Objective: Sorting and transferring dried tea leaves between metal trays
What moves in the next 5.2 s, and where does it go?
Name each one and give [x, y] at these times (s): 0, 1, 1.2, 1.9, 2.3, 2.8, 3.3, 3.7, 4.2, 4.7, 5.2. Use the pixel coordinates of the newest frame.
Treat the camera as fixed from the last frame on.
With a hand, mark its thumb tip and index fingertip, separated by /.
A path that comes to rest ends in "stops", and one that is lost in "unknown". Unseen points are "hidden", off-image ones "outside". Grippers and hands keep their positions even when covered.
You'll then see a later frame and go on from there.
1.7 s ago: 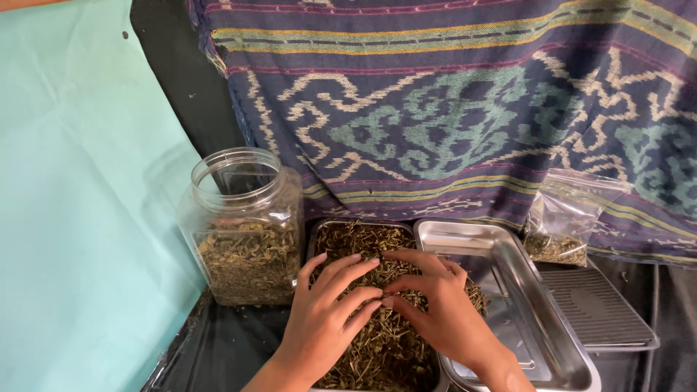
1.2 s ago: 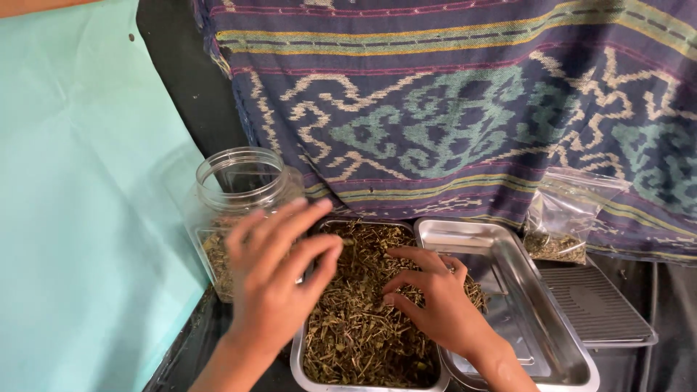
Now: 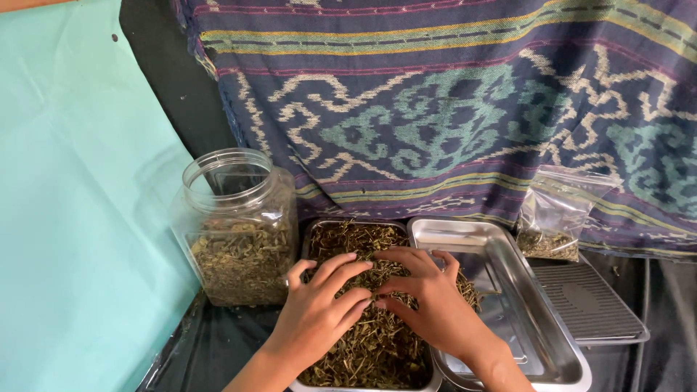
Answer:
dried tea stem: hidden hidden hidden [382, 284] [379, 288] [405, 261] [421, 264] hidden hidden hidden hidden
left hand: [367, 301]/[365, 297] [351, 286]/[352, 283] [341, 271]/[340, 265] [331, 244]/[333, 235] [381, 301]/[374, 295] [363, 290]/[360, 284] [334, 285]/[334, 278] [350, 282]/[350, 279] [354, 285]/[354, 279] [353, 284]/[352, 275] [360, 293]/[352, 275]
right hand: [375, 307]/[376, 302] [370, 323]/[373, 322] [374, 311]/[377, 312] [384, 290]/[385, 289] [380, 281]/[381, 283] [407, 266]/[407, 265] [421, 271]/[429, 274] [393, 281]/[393, 277] [403, 274]/[404, 269] [390, 355]/[395, 275] [386, 303]/[379, 284]

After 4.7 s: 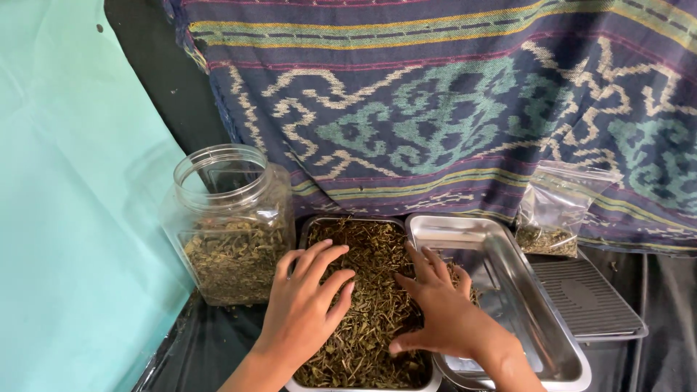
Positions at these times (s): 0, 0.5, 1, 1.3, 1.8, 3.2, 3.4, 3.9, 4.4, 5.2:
dried tea stem: hidden hidden hidden [381, 301] [409, 262] hidden hidden hidden hidden hidden
left hand: [351, 284]/[350, 275] [359, 293]/[351, 275] [359, 301]/[351, 292] [355, 294]/[354, 282] [357, 296]/[355, 291] [355, 294]/[351, 300] [354, 294]/[350, 300] [354, 294]/[350, 299] [351, 293]/[346, 296] [355, 294]/[351, 293]
right hand: [389, 355]/[394, 274] [386, 303]/[378, 283] [387, 298]/[388, 298] [378, 310]/[384, 303] [409, 265]/[411, 265] [471, 272]/[473, 276] [482, 267]/[476, 256] [455, 293]/[450, 296] [376, 318]/[396, 315] [385, 304]/[390, 299]

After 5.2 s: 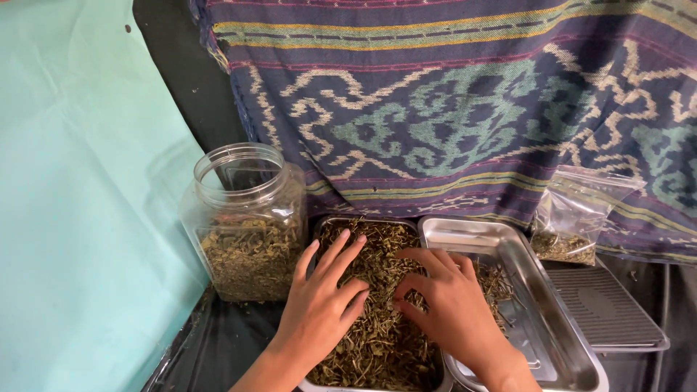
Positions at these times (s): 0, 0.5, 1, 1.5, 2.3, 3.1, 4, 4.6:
dried tea stem: [395, 299] [408, 279] [457, 273] hidden hidden hidden hidden hidden
left hand: [368, 293]/[363, 292] [370, 298]/[366, 300] [369, 298]/[365, 303] [370, 297]/[365, 302] [377, 300]/[373, 294] [267, 178]/[255, 163] [353, 284]/[344, 285] [365, 293]/[360, 296]
right hand: [396, 305]/[402, 300] [410, 283]/[413, 280] [461, 279]/[455, 277] [405, 293]/[396, 278] [383, 302]/[384, 297] [390, 298]/[392, 293] [392, 297]/[394, 294] [389, 294]/[385, 276]

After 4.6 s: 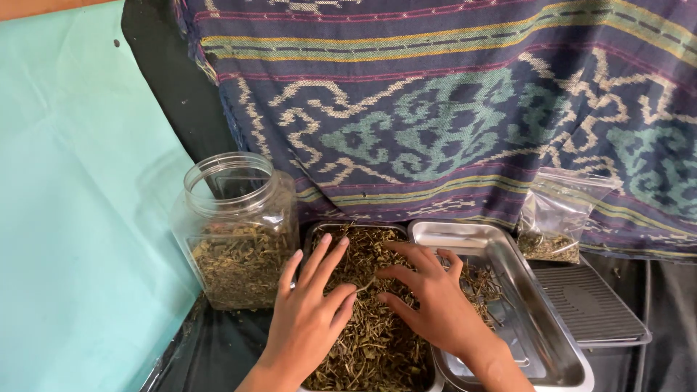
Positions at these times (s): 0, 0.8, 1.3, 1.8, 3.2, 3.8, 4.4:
dried tea stem: [367, 285] [441, 256] hidden hidden hidden hidden hidden
left hand: [355, 296]/[350, 299] [364, 306]/[359, 309] [364, 304]/[359, 306] [365, 306]/[359, 304] [213, 177]/[212, 173] [358, 290]/[356, 286] [362, 296]/[361, 291]
right hand: [379, 297]/[375, 279] [445, 260]/[448, 254] [391, 291]/[387, 279] [391, 295]/[387, 291] [378, 303]/[379, 298] [377, 304]/[373, 297] [373, 294]/[376, 292]

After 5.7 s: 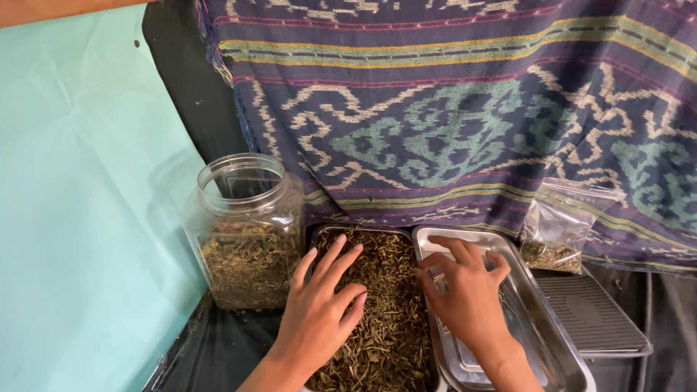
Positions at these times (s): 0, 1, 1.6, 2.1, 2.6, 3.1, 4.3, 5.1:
dried tea leaf: hidden hidden hidden [368, 335] [382, 297] [378, 299] [236, 155] hidden
left hand: [364, 297]/[362, 298] [363, 295]/[361, 297] [364, 296]/[358, 296] [363, 296]/[359, 296] [377, 306]/[377, 292] [377, 307]/[371, 305] [246, 161]/[233, 152] [376, 316]/[372, 297]
right hand: [419, 274]/[421, 271] [379, 318]/[384, 315] [369, 340]/[369, 331] [370, 344]/[367, 334] [384, 304]/[388, 302] [379, 302]/[380, 298] [388, 291]/[381, 286] [379, 317]/[381, 310]

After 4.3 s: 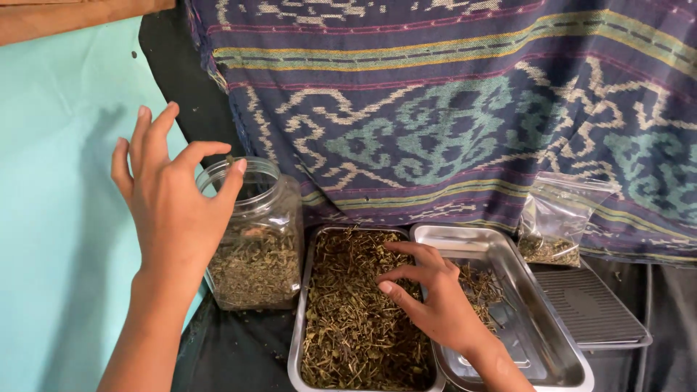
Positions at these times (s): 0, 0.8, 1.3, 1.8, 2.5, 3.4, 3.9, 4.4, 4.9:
dried tea leaf: hidden [373, 307] [372, 309] [373, 303] [240, 185] hidden hidden hidden hidden
dried tea stem: hidden hidden hidden hidden hidden [377, 295] [433, 271] hidden hidden
left hand: [239, 164]/[227, 155] [373, 312]/[368, 293] [374, 316]/[364, 307] [371, 307]/[365, 311] [234, 191]/[233, 194] [369, 304]/[368, 296] [353, 293]/[351, 290] [346, 289]/[338, 301] [360, 298]/[359, 297]
right hand: [382, 286]/[376, 282] [376, 313]/[377, 306] [375, 311]/[378, 308] [374, 307]/[375, 306] [384, 295]/[383, 294] [385, 300]/[385, 300] [432, 274]/[436, 279] [398, 285]/[404, 284] [379, 314]/[380, 301]

